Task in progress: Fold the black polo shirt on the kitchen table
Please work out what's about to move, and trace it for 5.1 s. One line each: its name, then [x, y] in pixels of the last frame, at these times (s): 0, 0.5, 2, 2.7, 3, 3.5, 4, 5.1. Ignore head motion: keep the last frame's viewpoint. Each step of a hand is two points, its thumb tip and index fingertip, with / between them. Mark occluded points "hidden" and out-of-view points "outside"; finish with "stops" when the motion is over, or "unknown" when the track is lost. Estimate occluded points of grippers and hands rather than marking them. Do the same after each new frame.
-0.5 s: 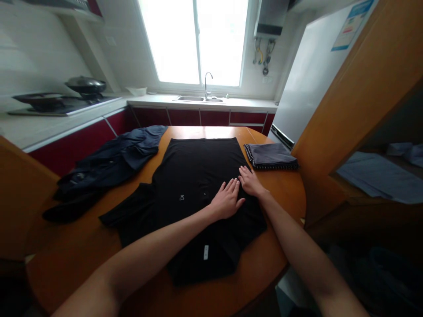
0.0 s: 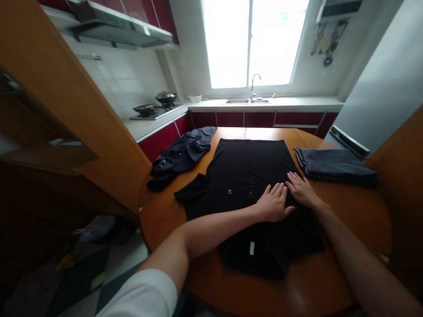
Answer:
left hand: [296, 208]/[287, 187] [293, 206]/[287, 187] [220, 168]/[221, 168] [211, 175]/[208, 179] [211, 174]/[207, 177] [220, 177]/[223, 172] [217, 174]/[218, 169] [227, 185]/[228, 174]
right hand: [287, 183]/[286, 175] [288, 183]/[286, 176] [231, 181]/[227, 178] [231, 186]/[227, 186] [232, 188]/[228, 188] [233, 188]/[231, 190] [235, 188]/[230, 188] [236, 187]/[236, 188]

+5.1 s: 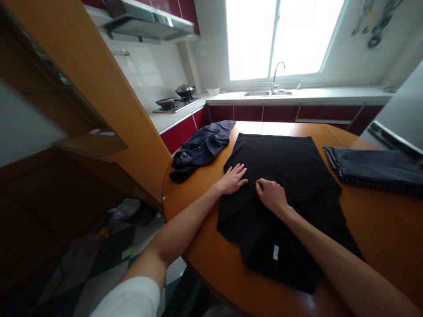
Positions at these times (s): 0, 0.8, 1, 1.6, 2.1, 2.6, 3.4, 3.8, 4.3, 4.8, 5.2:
left hand: [248, 181]/[248, 169] [223, 217]/[224, 216] [217, 217]/[218, 221] [247, 183]/[249, 175] [236, 177]/[233, 169] [223, 167]/[223, 169] [246, 194]/[249, 179] [232, 215]/[241, 200] [217, 216]/[217, 218] [227, 175]/[229, 175] [229, 169]/[227, 171]
right hand: [258, 184]/[256, 185] [356, 172]/[349, 174] [353, 171]/[348, 173] [334, 176]/[327, 173] [313, 179]/[316, 171] stops

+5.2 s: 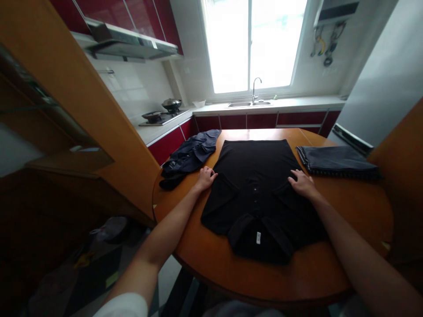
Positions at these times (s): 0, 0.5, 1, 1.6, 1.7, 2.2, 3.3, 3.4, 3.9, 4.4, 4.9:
left hand: [217, 174]/[215, 176] [233, 183]/[229, 172] [224, 174]/[221, 169] [226, 178]/[225, 170] unknown
right hand: [289, 177]/[290, 171] [312, 169]/[306, 163] [329, 168]/[330, 158] [311, 169]/[304, 161] [310, 169]/[303, 162] [309, 170]/[301, 163] [304, 170]/[297, 165] stops

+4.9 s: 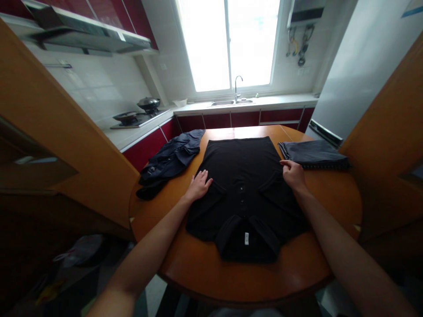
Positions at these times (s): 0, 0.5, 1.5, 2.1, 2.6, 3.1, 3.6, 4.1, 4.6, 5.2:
right hand: [285, 166]/[279, 162] [285, 166]/[279, 162] [267, 169]/[270, 162] [268, 172]/[277, 166] [272, 171]/[287, 167] [270, 197]/[270, 184] [288, 240]/[281, 212] [276, 249]/[263, 237] [269, 214]/[265, 216] [268, 205]/[266, 203]

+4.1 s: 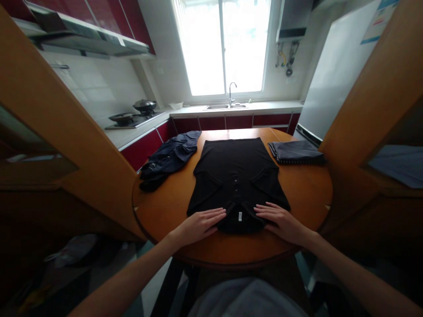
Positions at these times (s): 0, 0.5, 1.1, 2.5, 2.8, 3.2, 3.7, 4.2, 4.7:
left hand: [217, 228]/[229, 216] [220, 199]/[218, 205] [221, 193]/[222, 191] [193, 213]/[193, 207] [189, 210]/[192, 210] [184, 211]/[188, 212] [224, 212]/[228, 193] [230, 222]/[231, 197] [231, 218]/[234, 197]
right hand: [264, 225]/[253, 217] [258, 198]/[255, 201] [258, 192]/[256, 192] [285, 209]/[282, 203] [290, 206]/[287, 208] [300, 206]/[293, 208] [257, 208]/[250, 192] [250, 218]/[246, 195] [240, 221]/[242, 196]

